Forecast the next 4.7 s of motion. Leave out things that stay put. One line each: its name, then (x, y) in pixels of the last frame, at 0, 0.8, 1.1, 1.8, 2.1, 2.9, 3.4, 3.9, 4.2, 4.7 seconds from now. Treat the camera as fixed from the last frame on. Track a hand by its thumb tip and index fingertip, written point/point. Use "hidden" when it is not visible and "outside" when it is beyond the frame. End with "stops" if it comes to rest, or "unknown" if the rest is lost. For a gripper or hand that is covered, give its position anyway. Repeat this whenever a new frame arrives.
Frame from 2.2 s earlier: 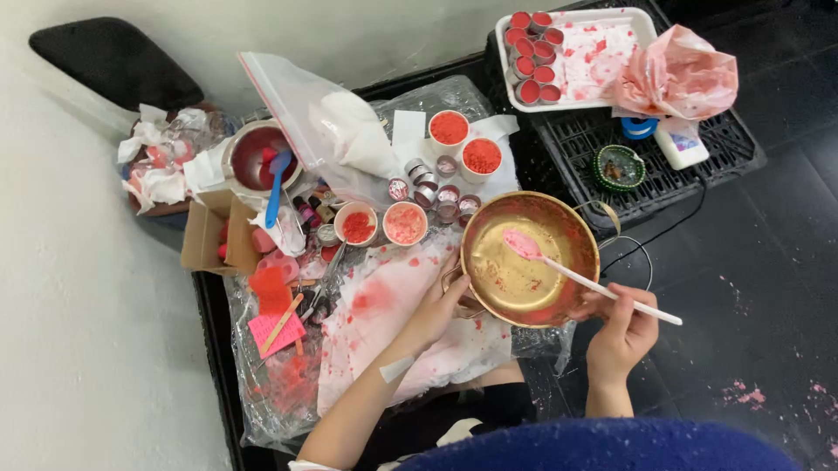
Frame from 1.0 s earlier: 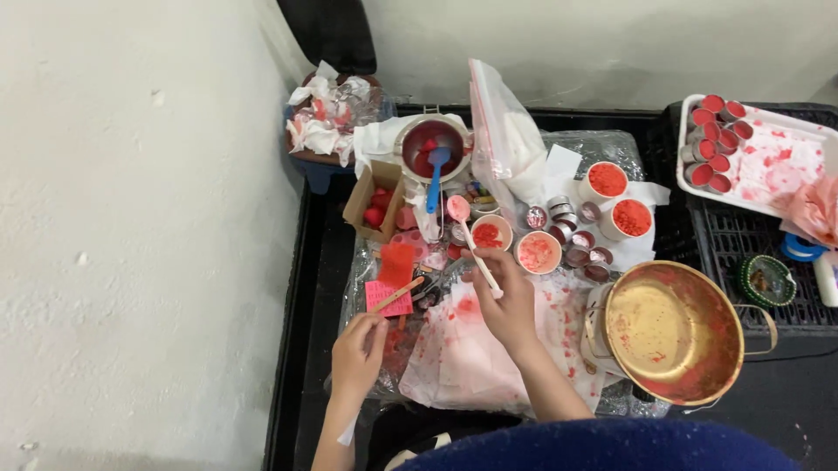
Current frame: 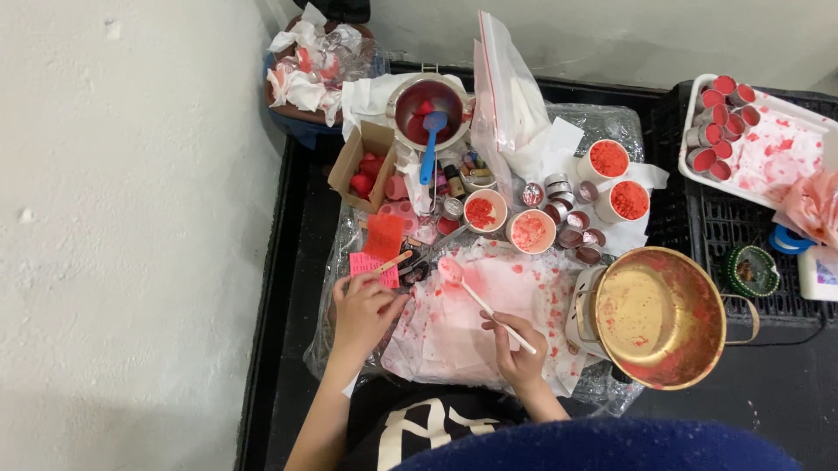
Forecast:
long white spoon with pink wax: (484, 306) (471, 291) (472, 293) stops
golden two-handled pot: (659, 318) (659, 318) (659, 318) (659, 318) (659, 318) (649, 316) (586, 304) (457, 335) (476, 317) (498, 319)
left hand: (405, 301)/(394, 300) (424, 292)/(422, 284) (466, 281)/(458, 280) (576, 329)/(581, 315) (580, 329)/(583, 308) (573, 322)/(563, 277) (501, 298)/(511, 276) (381, 321)/(398, 301) (404, 295)/(417, 278) (521, 363)/(535, 303)
right hand: (497, 324)/(498, 314) (484, 329)/(460, 297) (466, 340)/(445, 307) (654, 334)/(650, 314) (656, 331)/(653, 316) (643, 323)/(637, 327) (634, 328)/(657, 294) (515, 336)/(505, 320) (539, 333)/(529, 290) (562, 288)/(504, 280)

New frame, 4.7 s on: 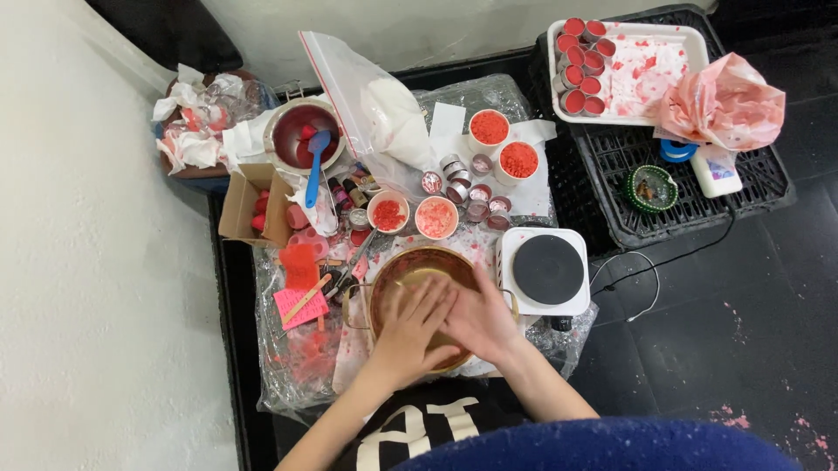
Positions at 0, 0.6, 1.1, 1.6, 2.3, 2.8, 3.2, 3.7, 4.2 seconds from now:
crumpled white tissue: (319, 212) (319, 212) (319, 212) (318, 221) (428, 290) (583, 242) (559, 244) (547, 248) (548, 244)
left hand: (459, 351)/(452, 290) (412, 315)/(415, 306) (343, 316)/(339, 291) (336, 242)/(322, 218) (423, 328)/(426, 311) (422, 313)/(424, 295) (417, 309)/(416, 288) stops
right hand: (474, 267)/(425, 276) (447, 320)/(434, 289) (455, 295)/(430, 256) (385, 300)/(370, 272) (422, 307)/(421, 264) (575, 248)/(586, 225) (556, 256)/(559, 222) (548, 261)/(539, 228) (538, 253)/(538, 243)

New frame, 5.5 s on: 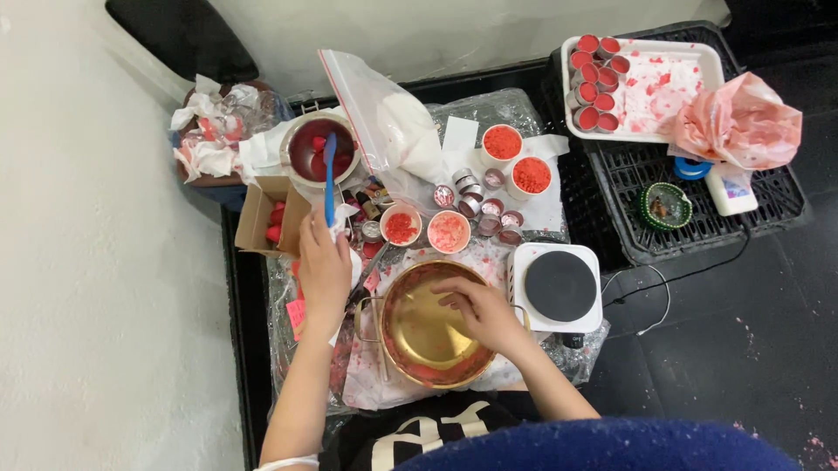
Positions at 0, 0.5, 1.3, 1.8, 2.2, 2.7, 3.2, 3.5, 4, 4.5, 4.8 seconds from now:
crumpled white tissue: (346, 242) (347, 262) (370, 264) (354, 263) (354, 263) (354, 263) (354, 263) (354, 263) (354, 263) (354, 263) (358, 251)
red tealight in metal cup: (587, 118) (587, 118) (587, 118) (587, 118) (587, 118) (613, 127) (581, 163) (471, 246) (380, 304) (371, 333) (366, 351)
red tealight in metal cup: (585, 93) (585, 93) (585, 93) (585, 93) (585, 93) (603, 102) (530, 159) (411, 244) (318, 328) (303, 336) (309, 320)
red tealight in metal cup: hidden hidden hidden hidden hidden hidden (526, 167) (419, 244) (340, 319) (326, 324) (332, 307)
left hand: (342, 234)/(320, 208) (346, 245)/(340, 233) (395, 247)/(394, 233) (535, 204)/(539, 178) (580, 132)/(604, 84) (595, 122)/(609, 85) (548, 174)/(530, 148) (428, 256)/(412, 227) (338, 332)/(319, 311) (323, 339)/(298, 319) (330, 321)/(310, 302)
right hand: (454, 299)/(438, 288) (450, 311)/(438, 295) (474, 304)/(469, 282) (578, 234)/(576, 217) (609, 136)/(634, 107) (602, 131)/(621, 115) (572, 174)/(576, 152) (455, 266)/(466, 247) (373, 316)/(366, 287) (363, 361)/(353, 352) (351, 311)/(342, 292)

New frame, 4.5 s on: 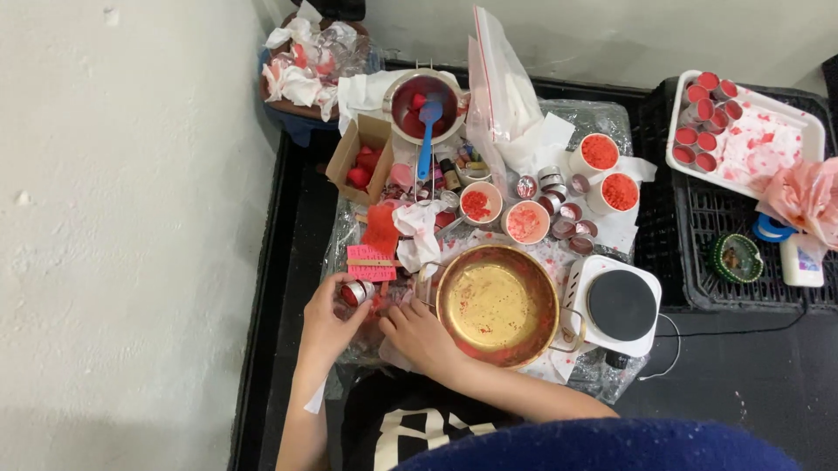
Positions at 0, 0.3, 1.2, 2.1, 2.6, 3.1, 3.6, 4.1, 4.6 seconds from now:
crumpled white tissue: (418, 233) (419, 228) (494, 220) (473, 252) (508, 271) (648, 321) (673, 344) (558, 290) (514, 280)
red tealight in metal cup: (415, 311) (403, 328) stops
red tealight in metal cup: (351, 294) (361, 281) (412, 238) hidden hidden (607, 291) (620, 307) stops
red tealight in metal cup: (363, 289) (373, 275) (434, 250) stops
left hand: (370, 303)/(350, 276) (382, 287)/(367, 263) (435, 255)/(422, 224) (481, 276)/(471, 254) (510, 277)/(510, 269) (616, 311)/(635, 282) (625, 320)/(638, 285) (425, 281)/(429, 270) (406, 360)/(398, 303)
right hand: (397, 335)/(391, 323) (404, 284)/(402, 263) (515, 219)/(522, 205) (495, 276)/(485, 258) (528, 285)/(524, 272) (700, 329)/(693, 311) (726, 355)/(723, 339) (602, 287)/(597, 272) (537, 283)/(541, 281)

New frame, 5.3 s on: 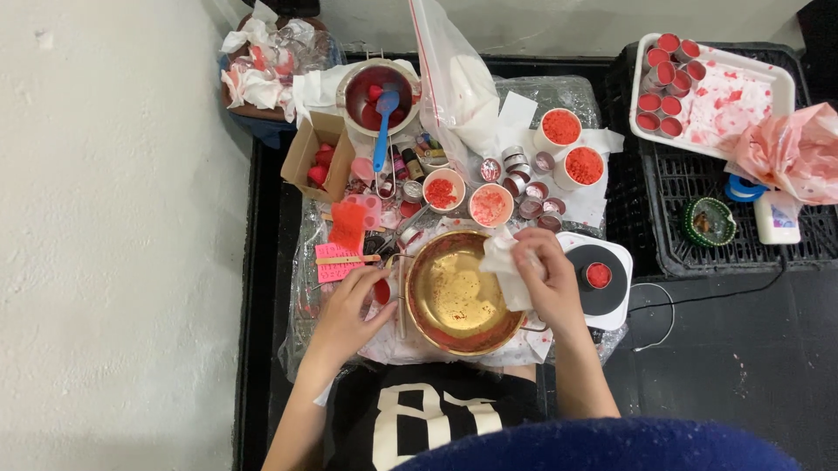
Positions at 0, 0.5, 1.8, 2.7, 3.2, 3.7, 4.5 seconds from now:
crumpled white tissue: (508, 266) (506, 253) (596, 317) (582, 368) (586, 371) (589, 369) (608, 381)
red tealight in metal cup: (381, 292) (459, 283) (509, 266) (583, 281) stops
left hand: (393, 308)/(386, 274) (468, 302)/(462, 266) (524, 286)/(505, 234) (586, 301)/(605, 260) (584, 293)/(614, 244) (573, 294)/(605, 237) (367, 247)/(359, 230)
right hand: (518, 260)/(514, 254) (539, 247)/(538, 248) (601, 316)/(612, 305) (586, 338)/(595, 337) (590, 341)/(584, 340) (587, 342)/(598, 337) (598, 346)/(599, 345)

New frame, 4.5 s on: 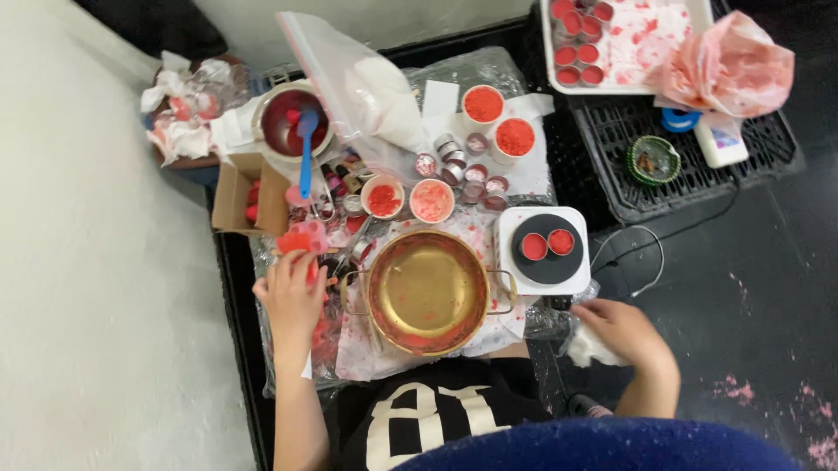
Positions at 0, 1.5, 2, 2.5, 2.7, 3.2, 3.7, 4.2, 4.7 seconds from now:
crumpled white tissue: (592, 344) (470, 316) (447, 280) (407, 252) (420, 257) (406, 267) (404, 265) (417, 270) (461, 260)
red tealight in metal cup: (365, 249) hidden (384, 261) (424, 270) (421, 273) (418, 272) (414, 271) (410, 270) (419, 274)
left hand: (323, 271)/(310, 256) (365, 251)/(364, 242) (362, 266)/(365, 260) (418, 291)/(407, 261) (416, 289)/(406, 263) (406, 286)/(411, 273) (398, 278)/(393, 261) (406, 286)/(400, 264) (418, 293)/(402, 270)
right hand: (575, 311)/(578, 310) (456, 289)/(453, 284) (442, 278)/(449, 247) (430, 285)/(418, 254) (430, 290)/(421, 271) (410, 298)/(396, 264) (414, 287)/(397, 265) (427, 295)/(418, 265) (459, 269)/(457, 250)

